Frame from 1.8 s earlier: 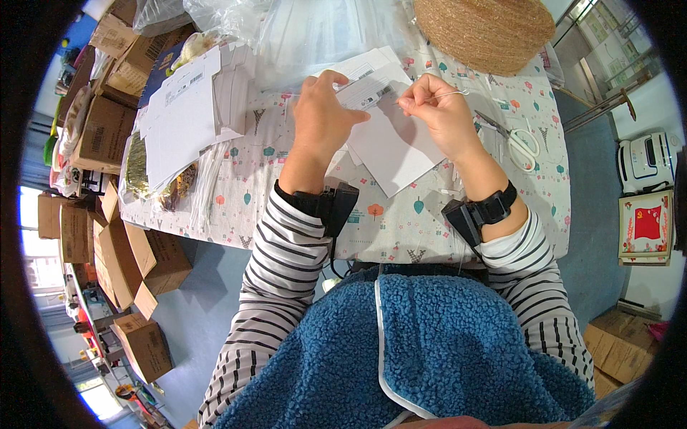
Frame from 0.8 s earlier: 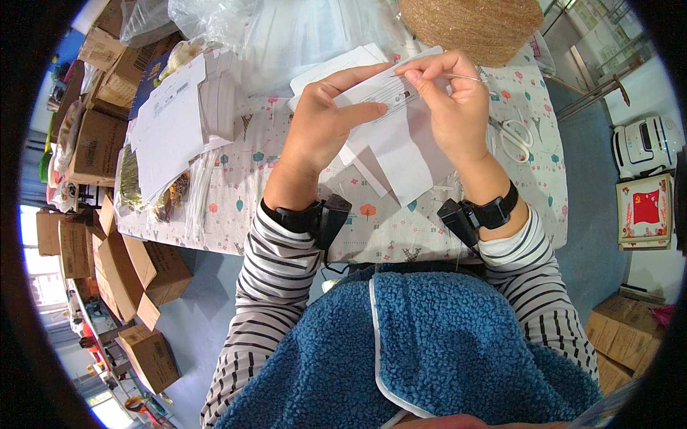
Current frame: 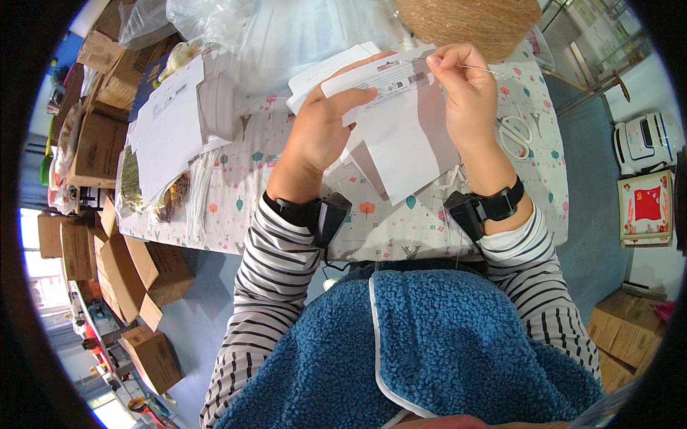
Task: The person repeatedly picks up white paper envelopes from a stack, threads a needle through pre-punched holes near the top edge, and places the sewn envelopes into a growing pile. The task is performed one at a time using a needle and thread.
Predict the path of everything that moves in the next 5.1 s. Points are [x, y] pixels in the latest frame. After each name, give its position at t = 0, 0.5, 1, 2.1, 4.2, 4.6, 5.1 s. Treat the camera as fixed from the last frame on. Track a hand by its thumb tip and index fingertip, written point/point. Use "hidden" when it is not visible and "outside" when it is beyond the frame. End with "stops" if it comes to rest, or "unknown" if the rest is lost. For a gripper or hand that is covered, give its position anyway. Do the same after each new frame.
white paper envelope card with barcode: [397, 121] [393, 116] [390, 116] [384, 109] [380, 93] stops
needle with white thread: [462, 66] [455, 67] [453, 66] [432, 77] [425, 69] stops
left hand: [373, 96]/[386, 64] [359, 85]/[375, 66] [358, 79]/[364, 69] [340, 68]/[346, 65] [340, 64]/[356, 48] [338, 74]/[360, 34] [321, 57]/[359, 39]
right hand: [430, 61]/[440, 68] [425, 67]/[438, 70] [425, 66]/[436, 70] [419, 79]/[422, 83] [427, 70]/[431, 79] stops

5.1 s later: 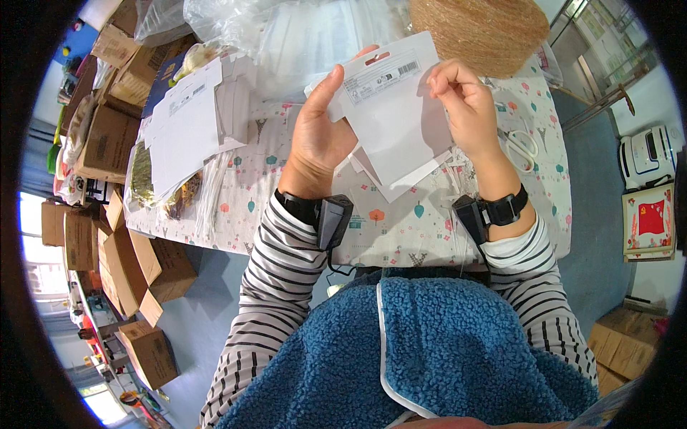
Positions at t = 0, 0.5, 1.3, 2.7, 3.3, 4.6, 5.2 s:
white paper envelope card with barcode: [395, 107] [408, 99] [413, 114] [405, 105] [397, 97] [395, 97] [327, 53]
needle with white thread: [438, 85] [446, 71] [413, 92] [410, 111] [441, 86] [445, 87] [462, 76]
left hand: [340, 67]/[375, 51] [395, 110]/[398, 86] [408, 121]/[403, 92] [400, 113]/[396, 86] [379, 94]/[368, 71] [367, 82]/[375, 78] [304, 80]/[272, 57]
right hand: [437, 84]/[438, 91] [449, 73]/[450, 79] [420, 91]/[419, 93] [418, 100]/[417, 104] [430, 85]/[431, 89] [431, 87]/[432, 92] [453, 71]/[455, 76]

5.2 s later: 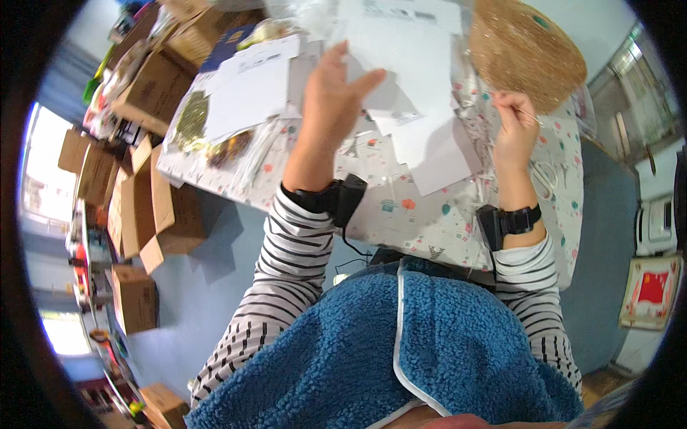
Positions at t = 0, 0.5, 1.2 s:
white paper envelope card with barcode: [399, 56] [242, 84] [249, 91]
needle with white thread: [505, 103] [495, 102] [466, 116]
left hand: [376, 72]/[350, 47] [228, 95]/[209, 88] [399, 134]/[370, 112]
right hand: [498, 97]/[499, 101] [489, 100]/[490, 100] [459, 116]/[461, 117]

